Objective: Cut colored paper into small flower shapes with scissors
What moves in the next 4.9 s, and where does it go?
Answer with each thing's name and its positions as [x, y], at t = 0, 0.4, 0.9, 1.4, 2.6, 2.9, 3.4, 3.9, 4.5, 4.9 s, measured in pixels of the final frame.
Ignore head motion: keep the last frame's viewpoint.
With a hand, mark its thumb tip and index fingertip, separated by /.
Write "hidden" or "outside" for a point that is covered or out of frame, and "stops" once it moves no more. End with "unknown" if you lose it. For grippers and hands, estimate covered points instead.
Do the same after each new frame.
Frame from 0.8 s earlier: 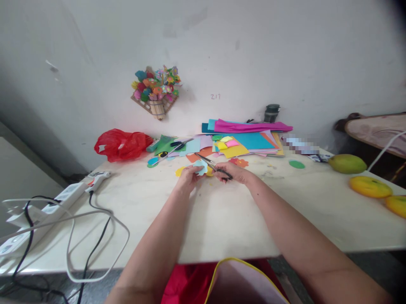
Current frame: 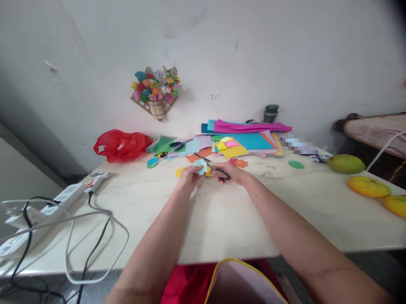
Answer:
black-handled scissors: [213, 167] [212, 167] [213, 167] [212, 166] [213, 163] [219, 162] [220, 162] [227, 159] [226, 166] [223, 168]
light blue paper flower: [200, 166] [200, 166] [200, 166] [200, 166] [199, 167] [201, 168] [206, 171] [206, 170] [209, 172] [209, 172]
left hand: [202, 167]/[200, 164] [201, 166]/[199, 164] [202, 166]/[199, 164] [201, 165]/[199, 164] [200, 166]/[198, 165] [203, 168]/[201, 167] [209, 171]/[206, 171] [209, 170]/[206, 171] [212, 171]/[208, 175] [212, 171]/[207, 175]
right hand: [210, 174]/[213, 175] [209, 172]/[212, 175] [210, 175]/[213, 175] [208, 173]/[211, 175] [207, 171]/[212, 168] [212, 166]/[216, 161] [214, 169]/[214, 162] [218, 167]/[222, 160] [223, 175]/[226, 171] [228, 174]/[222, 170]

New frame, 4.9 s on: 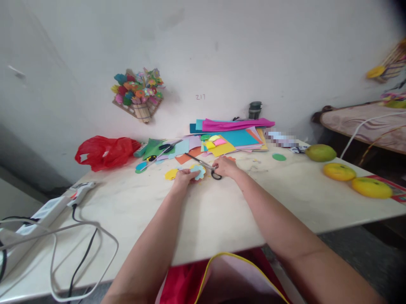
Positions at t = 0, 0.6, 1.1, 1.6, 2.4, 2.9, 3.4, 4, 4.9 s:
light blue paper flower: [199, 172] [198, 171] [198, 171] [198, 172] [196, 171] [197, 170] [197, 168] [197, 165] [196, 164]
right hand: [217, 172]/[212, 169] [210, 166]/[205, 167] [206, 167]/[204, 168] [203, 169]/[204, 170] [205, 169]/[203, 168] [199, 172]/[204, 171] [199, 169]/[204, 171] [201, 164]/[204, 168] [200, 165]/[204, 169]

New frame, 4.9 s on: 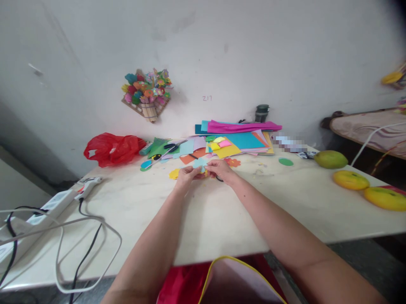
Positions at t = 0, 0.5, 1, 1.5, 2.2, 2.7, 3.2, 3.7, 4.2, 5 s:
black-handled scissors: [216, 175] [213, 168] [219, 165] [215, 167] [210, 169] stops
right hand: [204, 166]/[208, 170] [221, 176]/[219, 171] [218, 172]/[217, 168] unknown

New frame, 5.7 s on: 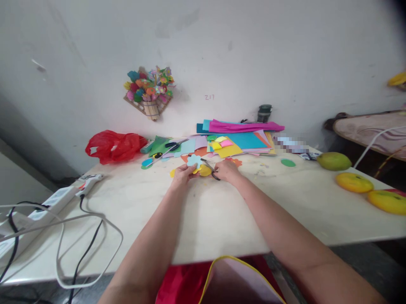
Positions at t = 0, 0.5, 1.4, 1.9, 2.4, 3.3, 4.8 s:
black-handled scissors: [211, 168] [210, 173] [210, 173] [208, 173] [212, 158] [212, 161] [207, 168]
light blue paper flower: [194, 161] [200, 164] [233, 171] [237, 171] hidden hidden hidden
yellow paper flower: hidden [199, 172] [201, 168] [195, 163] [194, 162] [202, 171] [193, 164]
right hand: [211, 175]/[215, 173] [207, 161]/[210, 169] [238, 170]/[236, 169] [210, 179]/[210, 173] [214, 167]/[212, 158] [206, 166]/[208, 158] [205, 175]/[208, 175]

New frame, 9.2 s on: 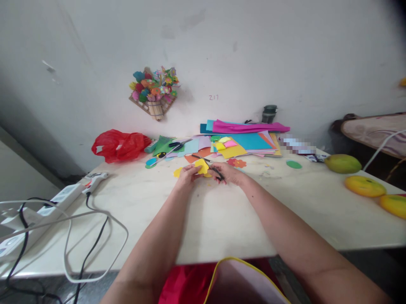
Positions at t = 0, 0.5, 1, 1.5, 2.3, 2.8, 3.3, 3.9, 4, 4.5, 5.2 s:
right hand: [207, 173]/[210, 174] [208, 171]/[211, 169] [212, 170]/[212, 162] [206, 170]/[209, 168] [203, 173]/[207, 175] stops

